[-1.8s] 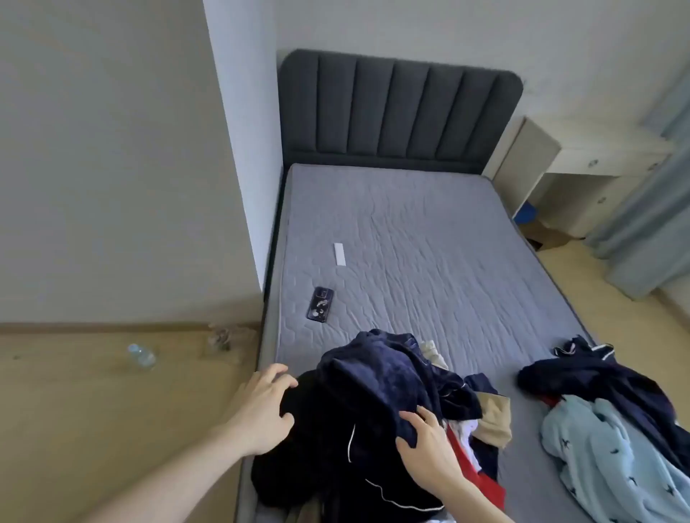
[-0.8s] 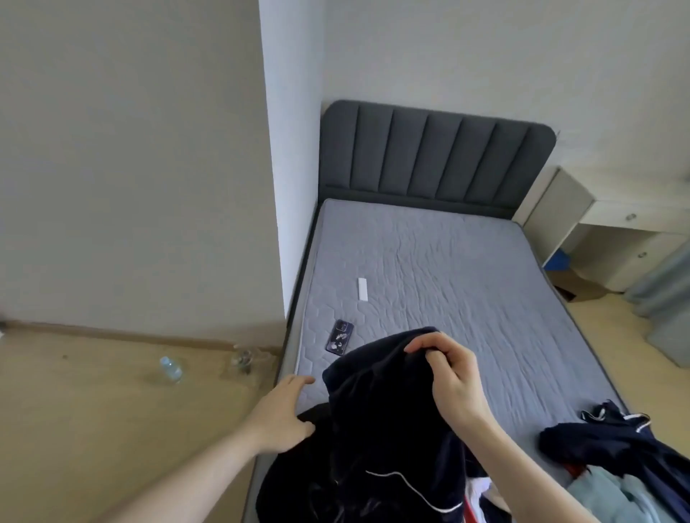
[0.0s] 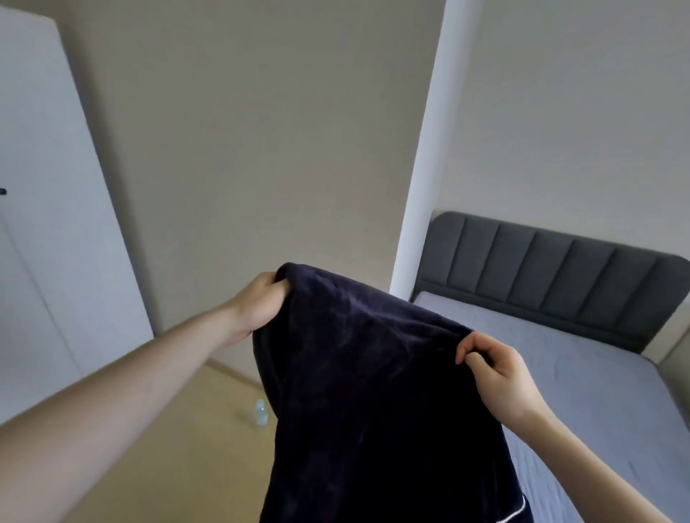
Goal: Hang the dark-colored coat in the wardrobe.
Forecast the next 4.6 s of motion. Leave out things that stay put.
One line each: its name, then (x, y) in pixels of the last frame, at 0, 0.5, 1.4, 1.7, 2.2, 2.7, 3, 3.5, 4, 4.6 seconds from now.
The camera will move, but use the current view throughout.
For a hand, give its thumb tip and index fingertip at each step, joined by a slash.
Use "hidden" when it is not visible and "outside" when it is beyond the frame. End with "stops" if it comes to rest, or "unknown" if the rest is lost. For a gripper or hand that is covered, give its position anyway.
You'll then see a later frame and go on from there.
navy velvet coat with white piping: (383, 410) (167, 362) outside outside outside outside outside outside outside outside
white wardrobe door with black knob: (27, 345) (27, 345) (27, 345) (27, 345) (27, 345) (27, 345) (27, 345) outside outside outside
left hand: (300, 275)/(319, 289) (186, 257)/(188, 268) outside outside outside outside outside outside outside outside
right hand: (472, 362)/(458, 366) (214, 289)/(202, 279) outside outside outside outside outside outside outside outside

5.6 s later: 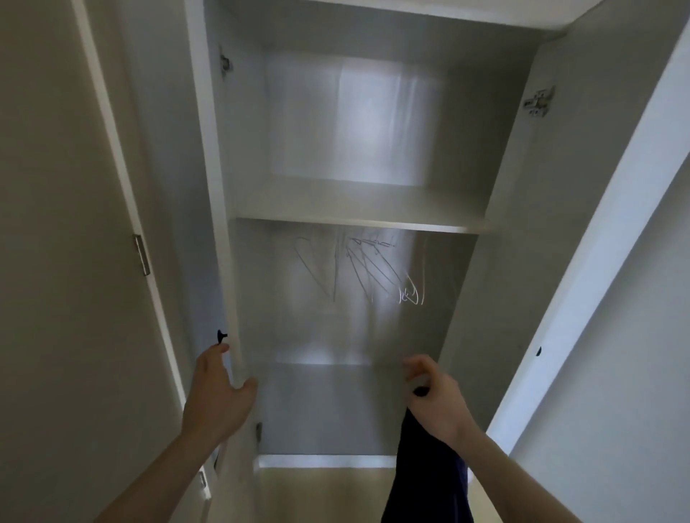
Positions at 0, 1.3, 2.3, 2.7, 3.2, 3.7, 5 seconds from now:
navy velvet coat with white piping: (429, 474) (346, 439) (297, 328) (293, 314) (289, 330) (265, 398) outside
white wardrobe door with black knob: (219, 270) (164, 204) stops
white wire hanger: (315, 265) (315, 265) (315, 265) (313, 262) (308, 265) (337, 303) (463, 444)
left hand: (252, 379)/(225, 343) (289, 379)/(275, 383) (284, 302)/(287, 301) (273, 297)/(276, 296) (270, 310)/(275, 306) (254, 362)/(263, 351) (356, 388)/(394, 365)
right hand: (418, 401)/(401, 371) (422, 393)/(394, 379) (322, 278)/(332, 267) (321, 278)/(320, 278) (326, 275)/(322, 280) (373, 332)/(383, 354) (487, 491)/outside

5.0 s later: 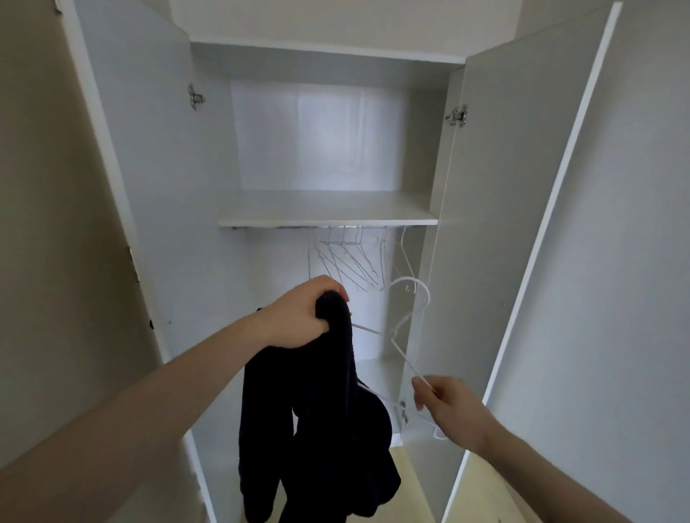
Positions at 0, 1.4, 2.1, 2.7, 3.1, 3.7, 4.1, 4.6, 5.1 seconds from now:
navy velvet coat with white piping: (318, 415) (396, 402) (398, 416) (442, 415) (425, 395) (397, 412) (380, 388) (319, 355) (310, 333)
white wire hanger: (399, 356) (443, 303) (394, 278) (409, 265) (396, 283) (381, 301) (379, 271) (349, 286) (327, 272)
left hand: (321, 322)/(345, 302) (378, 252)/(349, 272) (342, 290)/(318, 304) (374, 295)/(351, 306) (356, 285)/(334, 297) (348, 303)/(328, 315) (343, 297)/(327, 308) (317, 285)/(309, 297) (299, 319)/(297, 312)
right hand: (411, 377)/(423, 413) (415, 402)/(425, 370) (499, 385)/(489, 374) (414, 391)/(395, 367) (484, 335)/(476, 313) (424, 342)/(428, 350) (382, 293)/(378, 305) (380, 332)/(379, 343) (332, 315)/(328, 322)

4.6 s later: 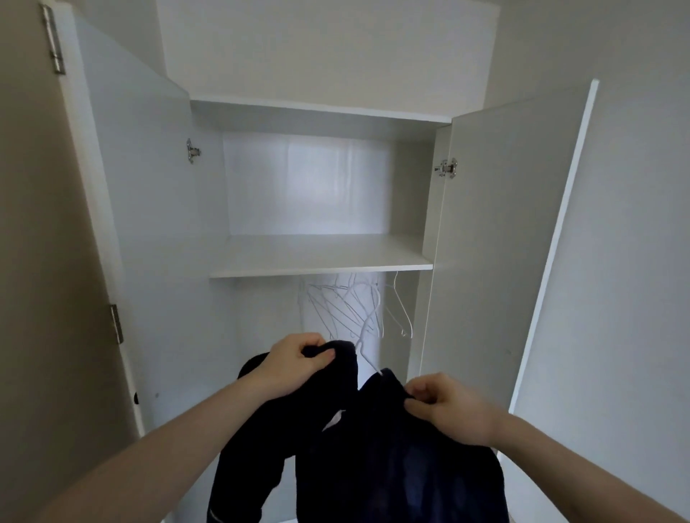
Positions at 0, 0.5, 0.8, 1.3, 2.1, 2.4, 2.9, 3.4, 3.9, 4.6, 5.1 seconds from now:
navy velvet coat with white piping: (361, 453) (333, 433) (307, 434) (289, 400) (268, 369) (273, 360) (276, 366) (271, 358) stops
white wire hanger: (363, 347) (334, 327) (306, 321) (276, 299) hidden hidden hidden hidden hidden hidden hidden
white wire hanger: hidden (303, 307) (303, 307) (303, 307) (303, 307) (303, 307) (303, 307) (303, 307) (303, 305) (308, 313) (356, 404)
left hand: (332, 350)/(323, 363) (310, 388)/(307, 379) (323, 399)/(312, 400) (278, 350)/(280, 357) (258, 324)/(258, 329) (262, 308)/(261, 315) (268, 323)/(264, 326) (304, 310)/(298, 312) (308, 323)/(289, 313) (318, 336)/(318, 335) (352, 435)/(351, 443)
right hand: (405, 402)/(406, 416) (343, 378)/(339, 387) (305, 361)/(307, 366) (282, 332)/(276, 336) (313, 325)/(312, 321) (311, 325)/(310, 321) (323, 334)/(321, 329) (330, 335)/(328, 330) (348, 334)/(348, 330) (371, 355)/(367, 350) (411, 444)/(407, 437)

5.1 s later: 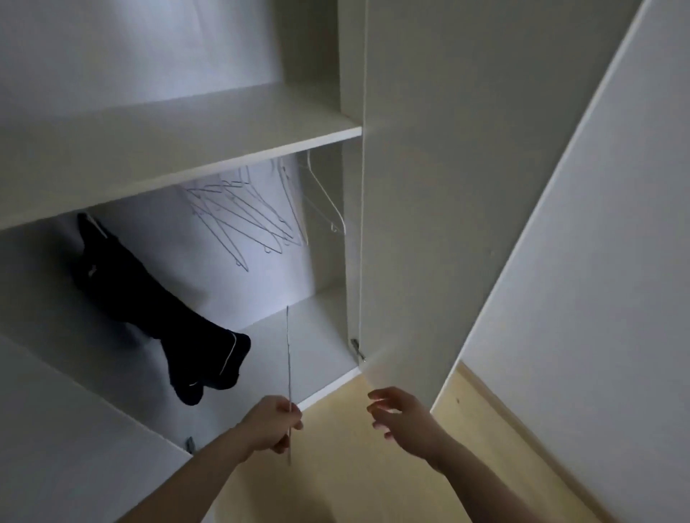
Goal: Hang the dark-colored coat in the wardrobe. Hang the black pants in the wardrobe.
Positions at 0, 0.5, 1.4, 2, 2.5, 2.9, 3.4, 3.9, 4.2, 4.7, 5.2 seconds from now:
white wire hanger: (289, 383) outside hidden hidden hidden hidden hidden hidden hidden hidden hidden
left hand: (295, 414)/(296, 424) outside unknown
right hand: (376, 413)/(369, 402) outside unknown

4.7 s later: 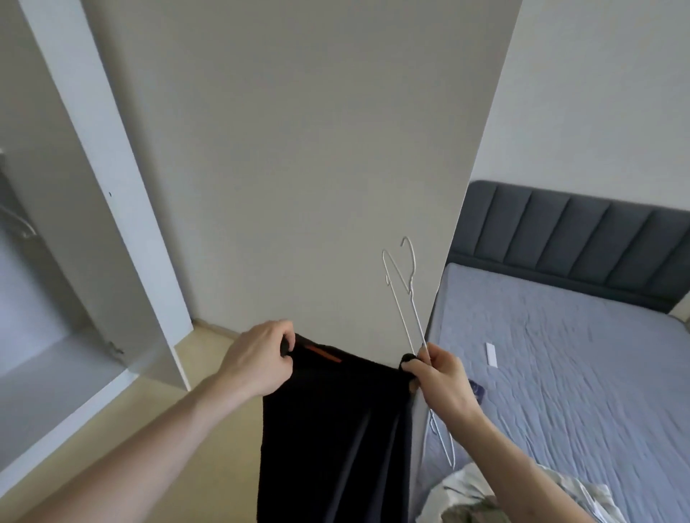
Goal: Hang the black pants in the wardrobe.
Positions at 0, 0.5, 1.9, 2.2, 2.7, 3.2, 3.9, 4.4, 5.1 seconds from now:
black pants: (336, 437) (360, 412) (260, 392) (278, 386) (260, 380) (245, 360) (260, 347) (274, 351) (288, 370)
white wire hanger: (415, 334) (407, 326) (306, 319) (319, 315) (348, 312) (322, 254) (292, 213) (272, 225) (309, 250)
left hand: (280, 354)/(287, 346) (282, 328)/(288, 332) (253, 249)/(252, 273) (278, 240)/(292, 255) (287, 275)/(292, 283) (249, 226)/(252, 245) (206, 202)/(211, 221) (207, 235)/(198, 255) (250, 270)/(241, 284)
right hand: (407, 369)/(429, 371) (415, 359)/(430, 367) (341, 315)/(341, 344) (347, 317)/(348, 347) (377, 318)/(384, 354) (344, 354)/(328, 345) (369, 333)/(380, 346) (434, 296)/(428, 300) (314, 332)/(292, 323)

